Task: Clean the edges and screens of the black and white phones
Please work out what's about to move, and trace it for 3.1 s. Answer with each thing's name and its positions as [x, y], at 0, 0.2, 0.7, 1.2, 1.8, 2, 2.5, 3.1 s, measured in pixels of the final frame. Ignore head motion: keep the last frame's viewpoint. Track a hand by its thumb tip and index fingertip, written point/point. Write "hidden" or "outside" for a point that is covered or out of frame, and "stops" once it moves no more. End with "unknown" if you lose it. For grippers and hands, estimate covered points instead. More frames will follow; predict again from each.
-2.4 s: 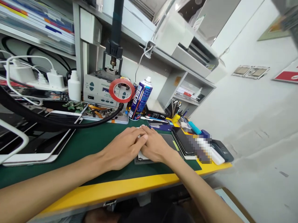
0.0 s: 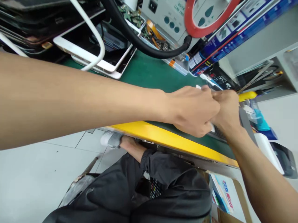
white phone: [208, 115] [208, 119] [211, 121] [212, 109] [207, 119] [208, 121] [208, 119] [209, 118]
left hand: [206, 119]/[201, 116] [205, 118]/[201, 118] [208, 121]/[190, 117] [205, 125]/[189, 121] [206, 126]/[185, 116] stops
right hand: [203, 90]/[219, 107] [202, 79]/[212, 90] [204, 78]/[205, 91] [210, 97]/[205, 114] [211, 87]/[205, 104] [210, 86]/[208, 100] [208, 78]/[203, 85] [209, 75]/[205, 87]

